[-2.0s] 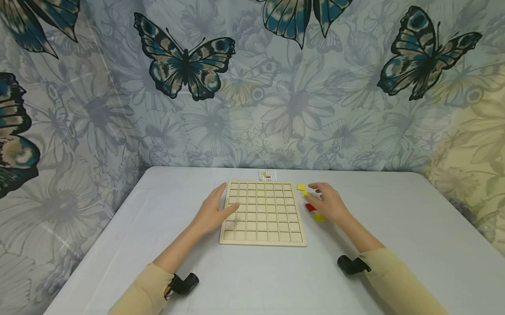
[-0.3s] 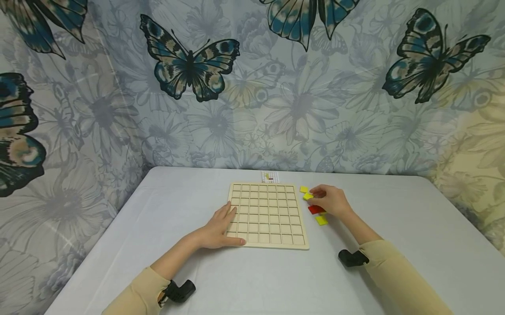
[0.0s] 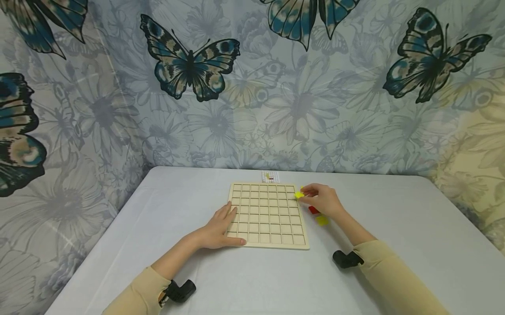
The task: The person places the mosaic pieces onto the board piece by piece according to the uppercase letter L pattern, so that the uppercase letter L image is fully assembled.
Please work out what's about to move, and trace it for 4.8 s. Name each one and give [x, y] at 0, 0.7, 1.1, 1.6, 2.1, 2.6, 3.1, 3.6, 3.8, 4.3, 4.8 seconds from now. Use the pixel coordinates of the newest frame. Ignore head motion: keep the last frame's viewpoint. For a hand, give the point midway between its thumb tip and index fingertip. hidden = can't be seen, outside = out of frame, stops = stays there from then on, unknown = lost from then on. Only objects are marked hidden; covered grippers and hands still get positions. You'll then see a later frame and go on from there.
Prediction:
yellow square mosaic tile: [299, 195] [275, 195] [265, 194] [256, 194] stops
right hand: [307, 196] [283, 196] [272, 195] [265, 196] [263, 196] [263, 196] [268, 191] [287, 185] [294, 184] [308, 185] [312, 189]

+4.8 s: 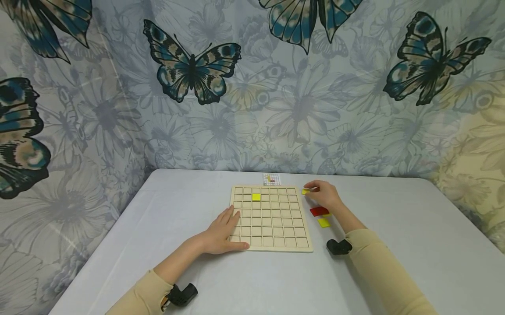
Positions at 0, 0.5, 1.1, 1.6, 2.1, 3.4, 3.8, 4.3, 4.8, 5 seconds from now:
yellow square mosaic tile: [306, 192] [306, 192] [305, 192] [298, 192] [284, 195] [258, 205] stops
right hand: [313, 191] [314, 192] [314, 192] [307, 192] [292, 196] [266, 206] [265, 206] [265, 205] [270, 202] [277, 201]

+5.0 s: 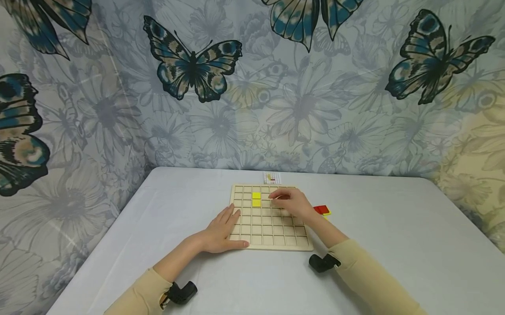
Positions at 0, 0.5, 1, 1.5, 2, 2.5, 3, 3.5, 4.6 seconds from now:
right hand: [277, 200] [292, 202] [311, 204] [327, 205] [335, 209] [333, 210] [333, 211] [341, 210] [338, 208]

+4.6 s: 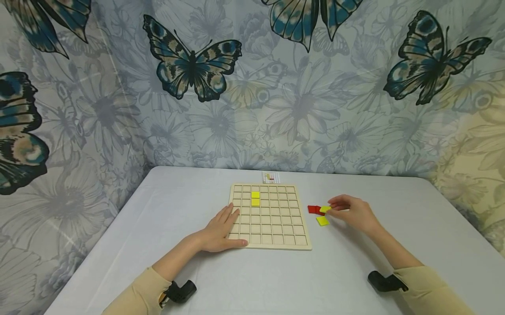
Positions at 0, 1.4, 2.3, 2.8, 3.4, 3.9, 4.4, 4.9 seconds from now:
yellow square mosaic tile: [325, 209] [277, 211] [259, 211] stops
right hand: [336, 208] [287, 210] [267, 211] [266, 211] [265, 212] [267, 209] [282, 206] [300, 207]

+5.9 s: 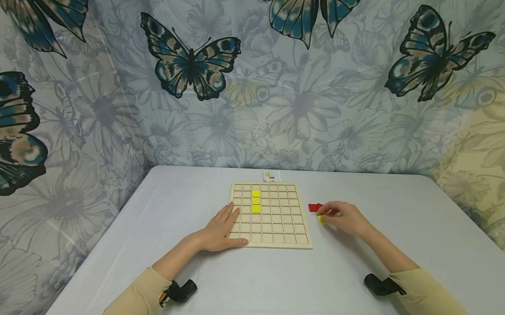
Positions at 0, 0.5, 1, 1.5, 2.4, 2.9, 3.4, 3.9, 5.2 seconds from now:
yellow square mosaic tile: [322, 220] [324, 219] [325, 220] [324, 220] [296, 219] [283, 220] [269, 220] [260, 220] [256, 218]
right hand: [327, 218] [329, 222] [333, 223] [333, 222] [304, 222] [292, 224] [276, 223] [268, 223] [269, 217]

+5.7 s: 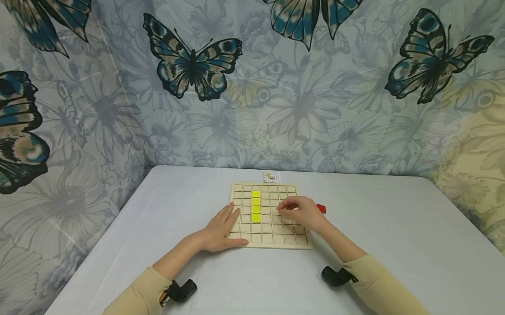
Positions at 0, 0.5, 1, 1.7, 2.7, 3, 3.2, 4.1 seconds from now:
red square mosaic tile: [322, 208] [322, 208] [322, 208] [321, 208] [319, 208] [314, 208] [309, 209] [290, 214]
right hand: [286, 212] [304, 209] [325, 204] [329, 209] [325, 209] [320, 210] [315, 211] [295, 217]

